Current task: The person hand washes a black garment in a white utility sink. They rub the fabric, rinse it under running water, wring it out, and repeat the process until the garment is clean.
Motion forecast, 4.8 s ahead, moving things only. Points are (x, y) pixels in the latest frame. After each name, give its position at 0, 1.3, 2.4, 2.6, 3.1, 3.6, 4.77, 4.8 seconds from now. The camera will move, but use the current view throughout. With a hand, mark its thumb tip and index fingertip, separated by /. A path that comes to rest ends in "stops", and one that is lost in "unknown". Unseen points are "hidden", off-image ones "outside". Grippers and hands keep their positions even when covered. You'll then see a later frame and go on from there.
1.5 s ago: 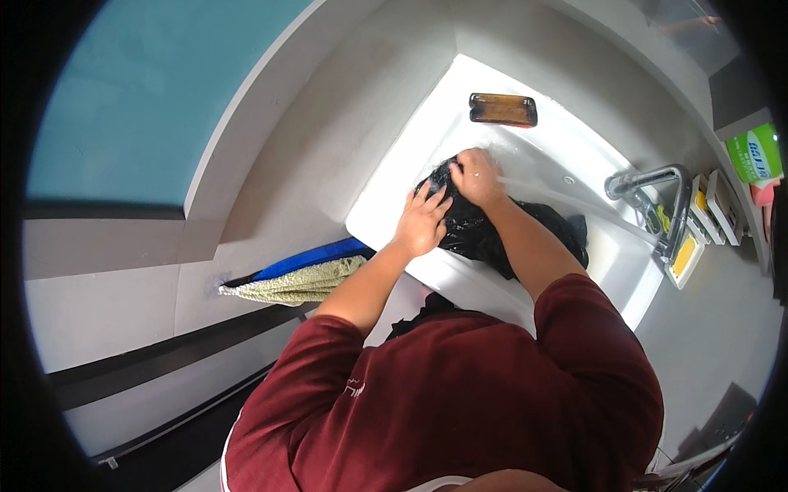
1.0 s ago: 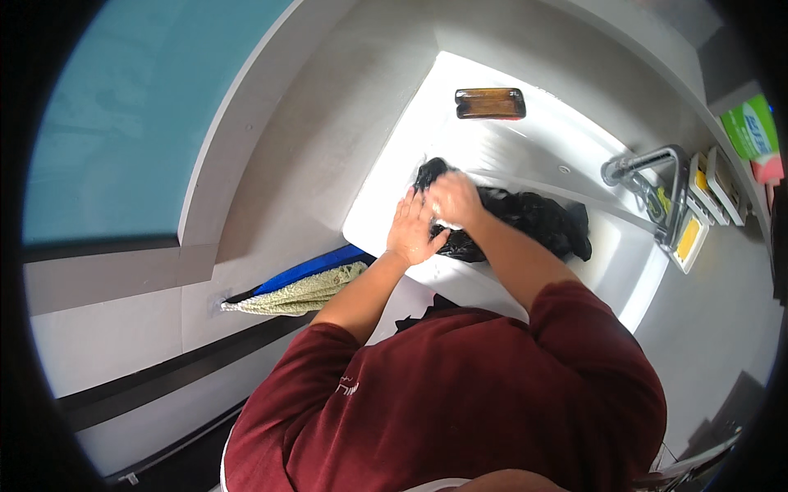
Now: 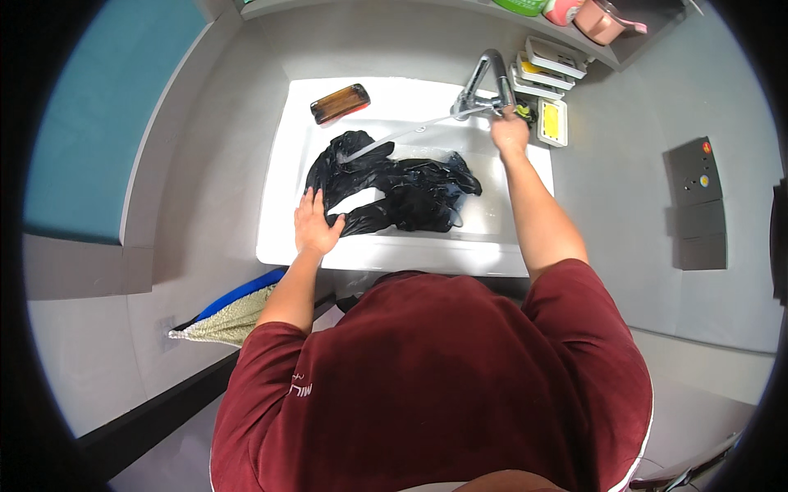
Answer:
black garment: (392, 187) (389, 188) (364, 203) (361, 194) (334, 157) (366, 156) (339, 219) (339, 220)
yellow soap bar: (552, 121) hidden hidden hidden (288, 86) (357, 15) hidden hidden
left hand: (342, 216)/(319, 188) (342, 225)/(329, 234) (328, 220)/(317, 197) (334, 222)/(317, 194) (353, 181)/(336, 153) (361, 191)/(342, 181) (320, 257)/(313, 254) (320, 256)/(314, 254)
right hand: (497, 118)/(510, 114) (563, 116)/(564, 113) (342, 164)/(353, 147) (338, 154)/(346, 154) (230, 45)/(229, 50) outside (330, 167)/(333, 167) (325, 178)/(327, 177)

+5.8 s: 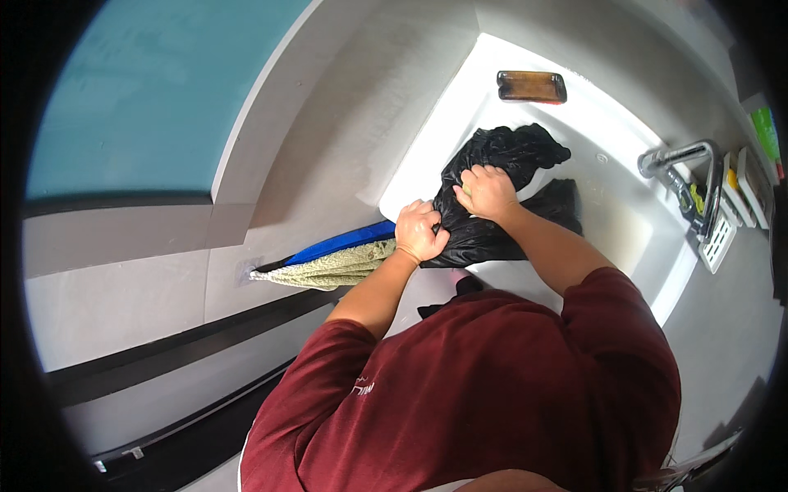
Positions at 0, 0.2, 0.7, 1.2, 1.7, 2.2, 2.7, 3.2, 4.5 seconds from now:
black garment: (499, 215) (487, 195) (489, 206) (503, 193) (499, 210) (494, 192) (492, 206) (509, 194) (498, 229)
yellow soap bar: (468, 191) hidden hidden hidden hidden hidden hidden (613, 231) (718, 234)
left hand: (442, 230)/(434, 227) (442, 229)/(434, 226) (443, 229)/(435, 226) (443, 231)/(435, 227) (442, 231)/(434, 228) (441, 230)/(434, 227) (440, 228)/(433, 226) (441, 222)/(434, 221) (484, 206)/(482, 172)
right hand: (467, 175)/(479, 170) (521, 131)/(530, 137) (486, 146)/(493, 149) (463, 179)/(475, 179) (475, 164)/(493, 171) (505, 130)/(518, 140) (477, 156)/(491, 159) (616, 204)/(615, 208) (462, 179)/(470, 179)

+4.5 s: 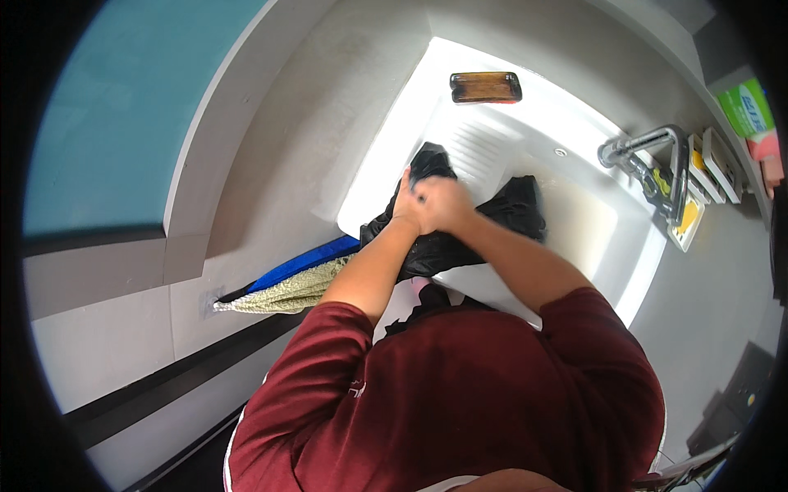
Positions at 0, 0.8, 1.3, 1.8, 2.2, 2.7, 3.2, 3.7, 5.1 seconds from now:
black garment: (462, 234) (450, 206) (451, 213) (459, 229) (451, 222) (455, 227) (461, 197) (458, 209) (477, 221)
left hand: (446, 211)/(442, 177) (438, 215)/(422, 182) (438, 211)/(427, 181) (427, 214)/(421, 184) (430, 204)/(434, 178) (437, 208)/(429, 175) (433, 238)/(400, 194) (437, 225)/(421, 190) (438, 227)/(425, 214)
right hand: (423, 186)/(430, 185) (464, 144)/(472, 139) (445, 155)/(451, 152) (431, 162)/(429, 158) (448, 154)/(456, 152) (437, 173)/(450, 169) (498, 131)/(498, 117) (446, 153)/(448, 137) (418, 207)/(431, 207)

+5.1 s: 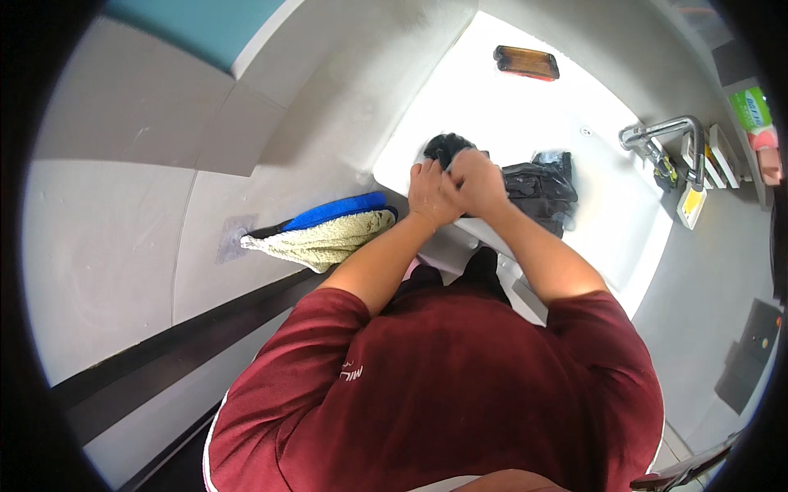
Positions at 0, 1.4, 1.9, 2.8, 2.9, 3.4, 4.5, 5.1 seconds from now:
black garment: (511, 187) (517, 188) (494, 182) (527, 194) (526, 190) (524, 191) (502, 150) (501, 151)
left hand: (471, 191)/(456, 178) (472, 192)/(464, 165) (476, 182)/(466, 147) (478, 193)/(467, 150) (478, 187)/(468, 163) (479, 189)/(473, 155) (480, 194)/(467, 181) (435, 171)/(439, 157)
right hand: (454, 169)/(464, 170) (462, 156)/(466, 151) (479, 111)/(485, 110) (465, 175)/(474, 164) (468, 167)/(477, 163) (475, 145)/(476, 152) (578, 159)/(568, 154) (594, 201)/(590, 202)

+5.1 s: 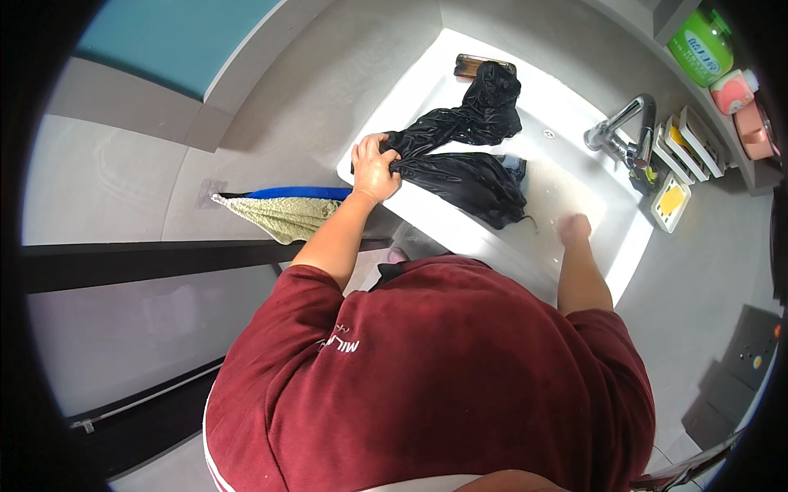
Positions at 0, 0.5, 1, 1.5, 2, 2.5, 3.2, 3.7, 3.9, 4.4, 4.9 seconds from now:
black garment: (462, 154) (475, 155) (468, 158) (469, 161) (458, 175) (458, 175) (449, 192) (461, 187) (471, 194) (475, 189) (527, 202)
left hand: (398, 170)/(402, 158) (406, 182)/(406, 166) (418, 177)/(403, 172) (419, 181)/(410, 170) (421, 189)/(421, 169) (421, 189)/(420, 175) (418, 194)/(410, 170) (426, 197)/(415, 155) (426, 192)/(421, 151) (435, 177)/(424, 159) (513, 216)/(522, 172)
right hand: (579, 212)/(575, 213) (576, 192)/(572, 195) (516, 136)/(500, 145) (567, 186)/(558, 186) (449, 140)/(464, 139) (459, 134)/(465, 121) (427, 152)/(439, 148) (424, 164)/(431, 145) (409, 187)/(419, 175) (425, 141)/(433, 150) (570, 192)/(579, 189)

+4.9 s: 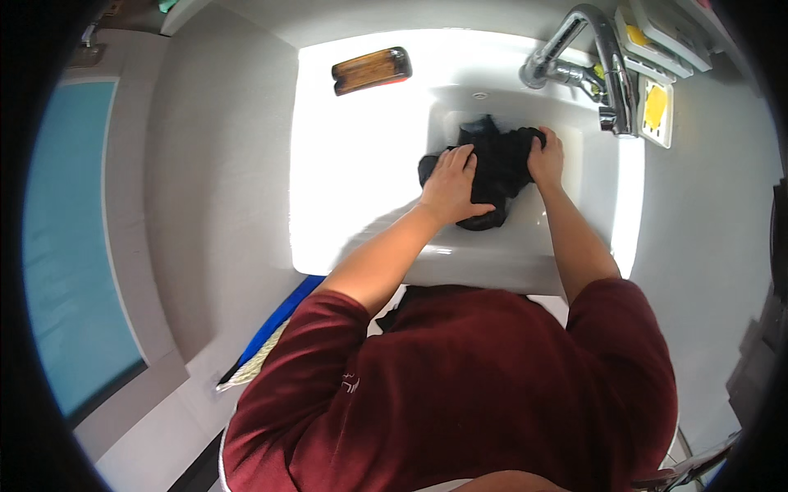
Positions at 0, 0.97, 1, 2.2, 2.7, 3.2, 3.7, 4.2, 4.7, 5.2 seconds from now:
black garment: (492, 166) (510, 174) (509, 172) (508, 174) (489, 187) (515, 204) (501, 178) (514, 161) (518, 157) (505, 190)
left hand: (485, 206)/(470, 153) (503, 170)/(494, 147) (503, 170)/(494, 146) (400, 181)/(373, 153) (476, 166)/(457, 128) (518, 224)/(511, 165) (502, 207)/(499, 165) (517, 161)/(509, 130) (493, 141)/(467, 110) (495, 233)/(497, 176)
right hand: (532, 136)/(539, 126) (501, 140)/(511, 138) (504, 133)/(513, 134) (565, 130)/(565, 139) (501, 202)/(505, 189) (520, 185)/(519, 170) (503, 204)/(502, 176) (514, 144)/(519, 134) (570, 116)/(569, 129) (509, 220)/(508, 197)

